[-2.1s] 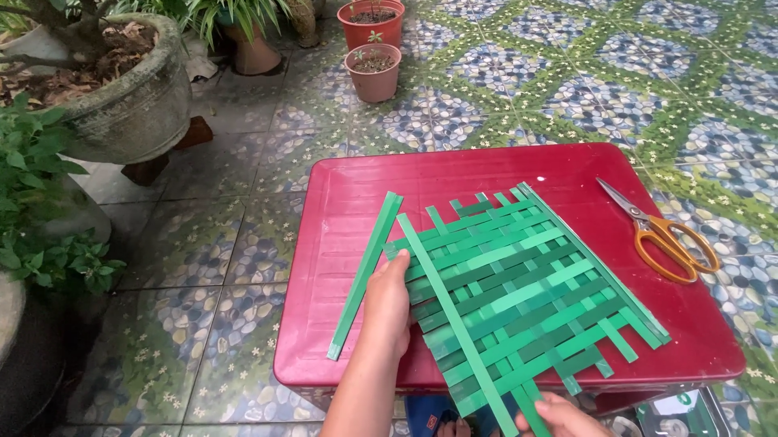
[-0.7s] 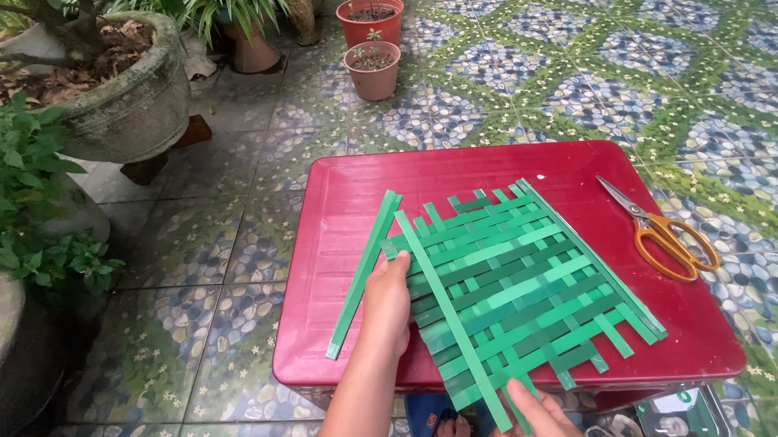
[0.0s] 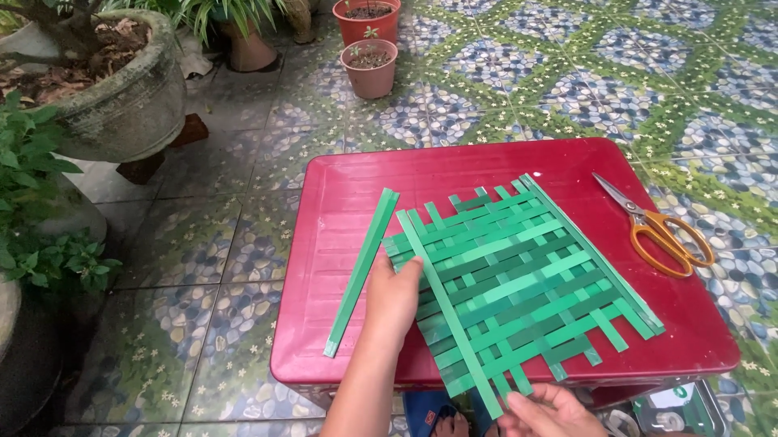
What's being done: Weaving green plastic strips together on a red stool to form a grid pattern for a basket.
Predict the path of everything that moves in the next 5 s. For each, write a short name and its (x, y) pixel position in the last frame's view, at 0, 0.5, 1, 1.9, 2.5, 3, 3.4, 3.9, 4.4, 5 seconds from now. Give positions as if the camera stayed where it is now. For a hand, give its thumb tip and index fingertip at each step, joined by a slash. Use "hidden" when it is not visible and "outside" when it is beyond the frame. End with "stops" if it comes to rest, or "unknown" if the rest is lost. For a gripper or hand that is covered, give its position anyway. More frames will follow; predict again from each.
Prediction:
woven green strip mat: (513, 282) (516, 284) (516, 284) (495, 262) (484, 259) stops
left hand: (417, 259)/(412, 248) (417, 276)/(410, 250) (404, 272)/(399, 243) (419, 323)/(416, 335) (419, 349)/(410, 296) (421, 349)/(410, 300) (422, 347)/(410, 305) (420, 349)/(411, 313) (420, 347)/(410, 318) (401, 328)/(398, 311)
right hand: (515, 396)/(521, 395) (523, 390)/(529, 377) (586, 324)/(602, 314) (541, 225)/(539, 207) (580, 327)/(576, 290) (582, 342)/(576, 294) (581, 343)/(578, 298) (582, 343)/(582, 305) (582, 343)/(584, 306) (599, 321)/(601, 304)

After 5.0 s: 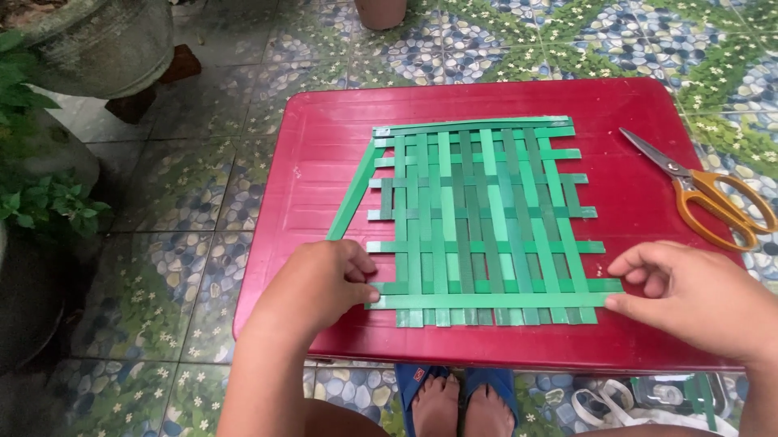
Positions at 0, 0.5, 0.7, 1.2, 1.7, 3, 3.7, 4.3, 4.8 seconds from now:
left hand: (372, 299)/(372, 279) (377, 307)/(374, 288) (377, 303)/(373, 287) (376, 296)/(370, 288) (377, 296)/(367, 289) (478, 308)/(466, 260) (446, 316)/(446, 256) (310, 273)/(316, 253) (312, 269)/(320, 259)
right hand: (607, 302)/(612, 282) (615, 301)/(611, 289) (622, 297)/(611, 290) (617, 304)/(611, 289) (614, 304)/(608, 289) (490, 315)/(495, 288) (492, 317)/(487, 284) (527, 269)/(518, 252) (530, 268)/(519, 251)

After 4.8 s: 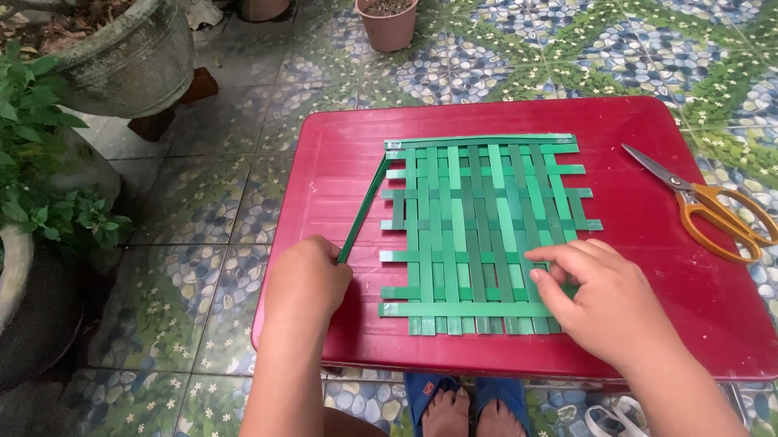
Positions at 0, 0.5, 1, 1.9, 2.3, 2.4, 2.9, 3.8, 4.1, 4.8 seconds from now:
green plastic strip: (348, 245) (345, 247) (322, 242) (303, 289) (309, 283) (312, 282) (330, 276) (339, 275) (339, 273) (349, 279)
left hand: (329, 276)/(336, 267) (311, 280)/(322, 282) (302, 243)/(310, 251) (287, 286)/(282, 307) (290, 278)/(292, 294) (295, 279)/(296, 292) (317, 272)/(310, 282) (329, 268)/(325, 277) (379, 271)/(379, 255) (400, 283)/(414, 269)
right hand: (540, 275)/(529, 260) (544, 273)/(534, 259) (543, 274)/(533, 260) (525, 283)/(515, 268) (515, 290)/(506, 276) (510, 294)/(500, 277) (506, 297)/(497, 276) (498, 306)/(494, 278) (498, 307)/(494, 278) (499, 306)/(478, 285)

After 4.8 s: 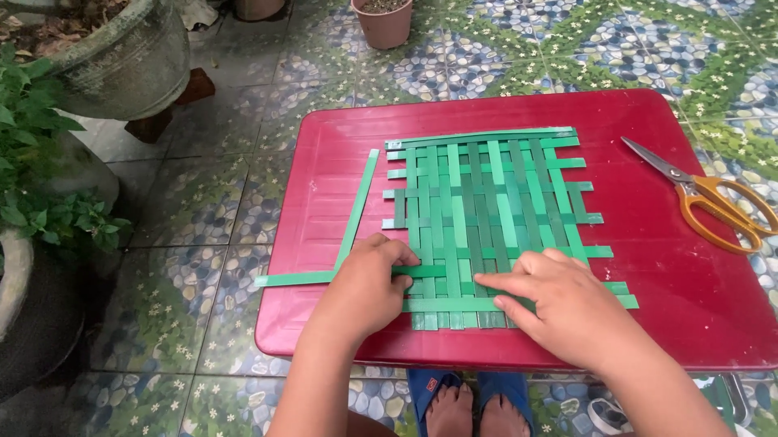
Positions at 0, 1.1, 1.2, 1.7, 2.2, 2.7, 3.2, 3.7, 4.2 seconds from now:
green plastic strip: (350, 276) (347, 281) (347, 279) (348, 278) (349, 279) (352, 278) (349, 274) (363, 271) (373, 268)
left hand: (401, 280)/(415, 265) (393, 280)/(413, 266) (390, 279)/(409, 267) (389, 279)/(406, 270) (403, 280)/(416, 270) (408, 277)/(419, 267) (451, 276)/(445, 263) (465, 270)/(452, 269) (475, 269)/(465, 260)
right hand: (501, 300)/(479, 280) (500, 300)/(478, 280) (499, 300)/(479, 280) (499, 300)/(478, 281) (500, 299)/(479, 279) (500, 300)/(480, 281) (499, 300)/(480, 283) (496, 301)/(486, 287) (505, 301)/(498, 290)

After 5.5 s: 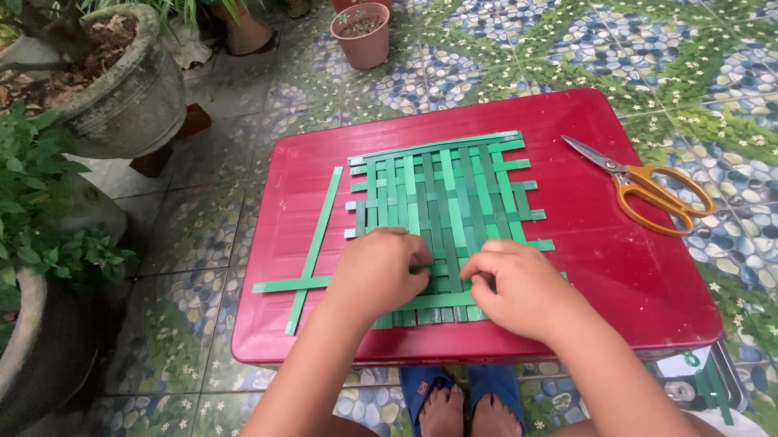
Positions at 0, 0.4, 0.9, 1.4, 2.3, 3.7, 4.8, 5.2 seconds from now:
right hand: (478, 277)/(469, 281) (485, 268)/(473, 270) (489, 265)/(474, 261) (478, 276)/(460, 271) (476, 287)/(462, 286) (476, 286)/(461, 284) (480, 286)/(467, 293) (483, 287)/(464, 291)

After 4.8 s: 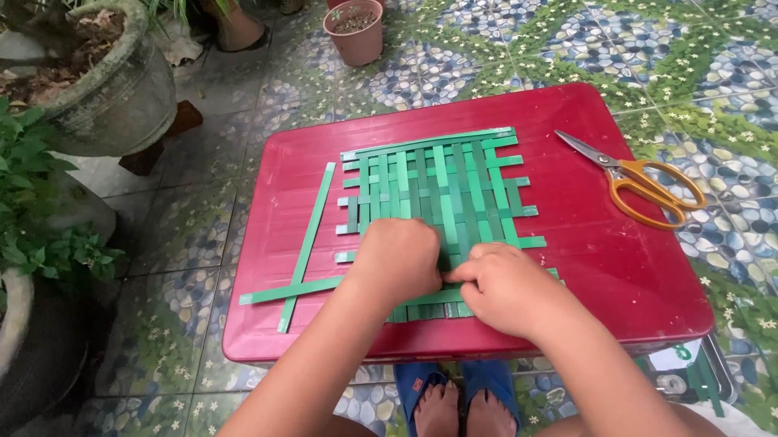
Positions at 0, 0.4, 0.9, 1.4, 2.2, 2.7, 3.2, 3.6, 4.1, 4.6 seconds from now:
left hand: (423, 265)/(414, 266) (424, 266)/(417, 263) (422, 268)/(414, 262) (352, 230)/(358, 220) (364, 243)/(370, 239) (431, 273)/(428, 262) (423, 271)/(427, 262) (382, 246)/(402, 240) (420, 269)/(424, 259) (421, 274)/(420, 267)
right hand: (472, 282)/(459, 289) (475, 283)/(456, 287) (476, 282)/(455, 286) (483, 259)/(467, 256) (466, 269)/(450, 264) (469, 279)/(448, 280) (467, 280)/(454, 270) stops

